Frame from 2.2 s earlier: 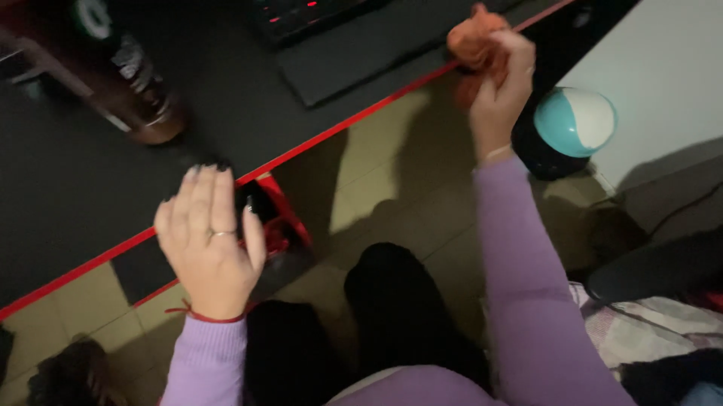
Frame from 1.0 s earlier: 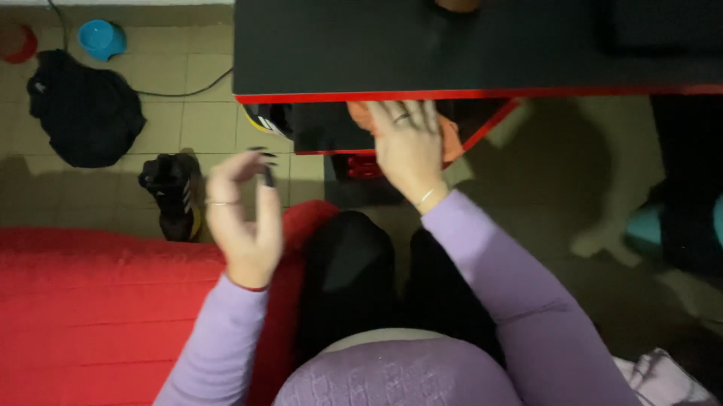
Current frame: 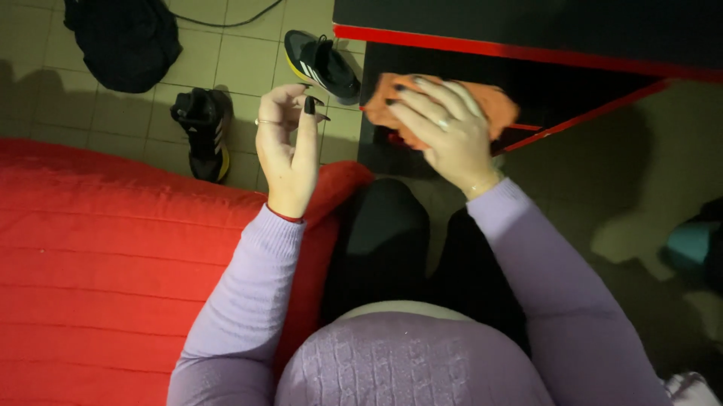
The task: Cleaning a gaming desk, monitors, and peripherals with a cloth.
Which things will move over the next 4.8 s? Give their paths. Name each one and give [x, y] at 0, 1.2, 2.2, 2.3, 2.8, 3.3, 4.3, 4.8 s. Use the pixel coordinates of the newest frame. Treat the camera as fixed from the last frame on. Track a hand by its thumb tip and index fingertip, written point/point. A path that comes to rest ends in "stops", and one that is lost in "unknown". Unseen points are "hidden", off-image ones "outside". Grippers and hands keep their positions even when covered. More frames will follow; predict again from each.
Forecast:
orange cloth: [438, 111] [416, 147] [389, 262] [393, 257] [345, 147] [392, 69] [352, 110] [355, 252]
left hand: [312, 109]/[302, 92] [275, 247]/[279, 226] [333, 287]/[326, 252] [331, 302]/[327, 269] [324, 270]/[312, 243] [319, 259]/[314, 242] [333, 270]/[332, 259] [333, 262]/[292, 213]
right hand: [418, 123]/[397, 104] [398, 157]/[390, 124] [392, 261]/[374, 245] [398, 253]/[380, 240] [359, 159]/[360, 119] [379, 85]/[382, 46] [347, 124]/[336, 92] [370, 239]/[338, 225]

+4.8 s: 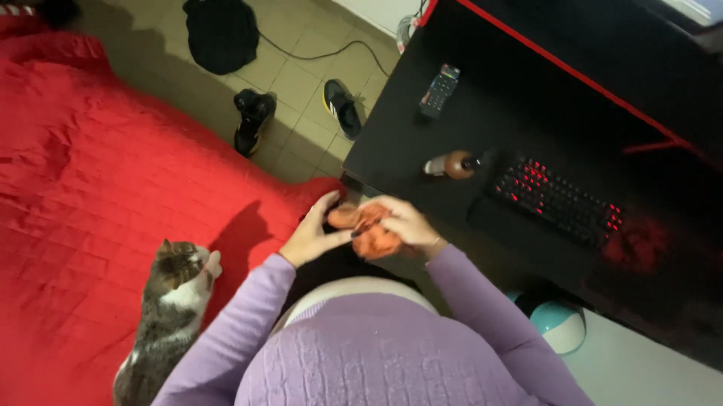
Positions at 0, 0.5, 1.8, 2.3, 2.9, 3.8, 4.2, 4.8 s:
orange cloth: [368, 230] [389, 216] [319, 207] [323, 167] [245, 136] [223, 164] [268, 182] [376, 184]
brown spray bottle: [454, 166] [454, 166] [453, 168] [452, 180] [330, 103] [366, 176] [396, 248] [460, 262]
left hand: [351, 232]/[333, 189] [390, 218]/[397, 204] [310, 210]/[313, 197] [311, 159]/[319, 150] [237, 122]/[248, 118] [210, 156]/[221, 149] [267, 174]/[278, 162] [377, 183]/[387, 169]
right hand: [382, 225]/[364, 208] [410, 202]/[399, 192] [456, 150]/[469, 143] [472, 164]/[492, 153] [353, 103]/[378, 84] [382, 154]/[409, 142] [407, 221]/[430, 210] [460, 230]/[492, 228]

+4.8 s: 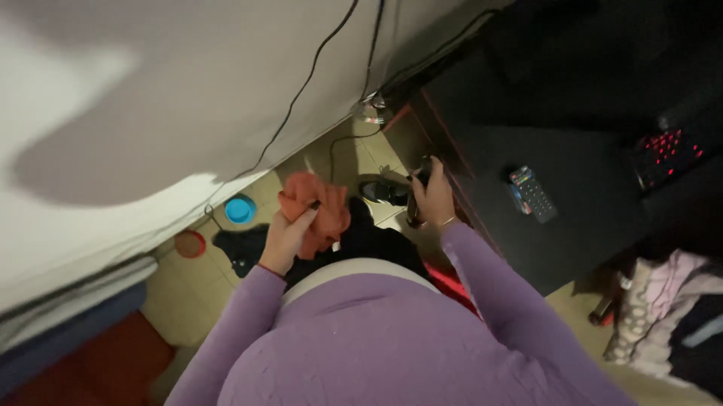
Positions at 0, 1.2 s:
brown spray bottle: [417, 197] [382, 178]
left hand: [312, 211]/[316, 197] [306, 192]/[306, 186]
right hand: [414, 178]/[432, 154] [371, 180]/[386, 166]

